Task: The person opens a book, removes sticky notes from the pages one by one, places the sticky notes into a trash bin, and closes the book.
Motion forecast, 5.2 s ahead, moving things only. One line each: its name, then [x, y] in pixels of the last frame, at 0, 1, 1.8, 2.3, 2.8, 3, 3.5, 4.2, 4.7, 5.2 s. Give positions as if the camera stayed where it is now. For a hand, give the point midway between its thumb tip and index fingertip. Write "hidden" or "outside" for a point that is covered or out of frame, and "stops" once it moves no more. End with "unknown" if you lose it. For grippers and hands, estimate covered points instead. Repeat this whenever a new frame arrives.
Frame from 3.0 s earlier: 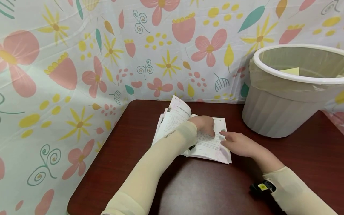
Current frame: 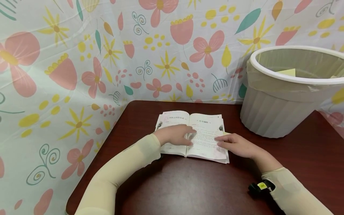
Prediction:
left hand: [200, 138] [197, 141] [194, 132] [188, 120] [177, 110] [172, 109] [168, 115] [189, 124] [214, 132] [219, 138]
right hand: [222, 142] [227, 124] [203, 117] [188, 133] [183, 145] [184, 148] [187, 151] [214, 135] [225, 131] [229, 134]

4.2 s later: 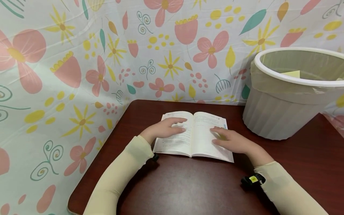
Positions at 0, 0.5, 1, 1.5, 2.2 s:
yellow sticky note: [223, 137] [223, 137] [223, 137] [234, 140] [233, 143]
left hand: [192, 124] [216, 133] [221, 139] [224, 140] [224, 141]
right hand: [217, 135] [227, 132] [232, 134] [238, 135] [236, 140]

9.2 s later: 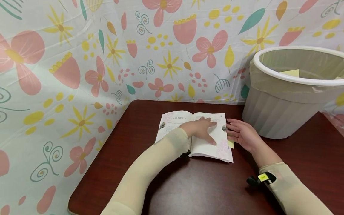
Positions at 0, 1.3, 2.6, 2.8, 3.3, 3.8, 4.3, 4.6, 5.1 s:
left hand: [223, 133] [220, 117] [179, 106] [171, 110] [172, 125] [178, 124] [204, 127] [212, 130] [219, 134]
right hand: [235, 120] [227, 115] [184, 147] [185, 151] [188, 151] [202, 139] [216, 132] [227, 131] [237, 132]

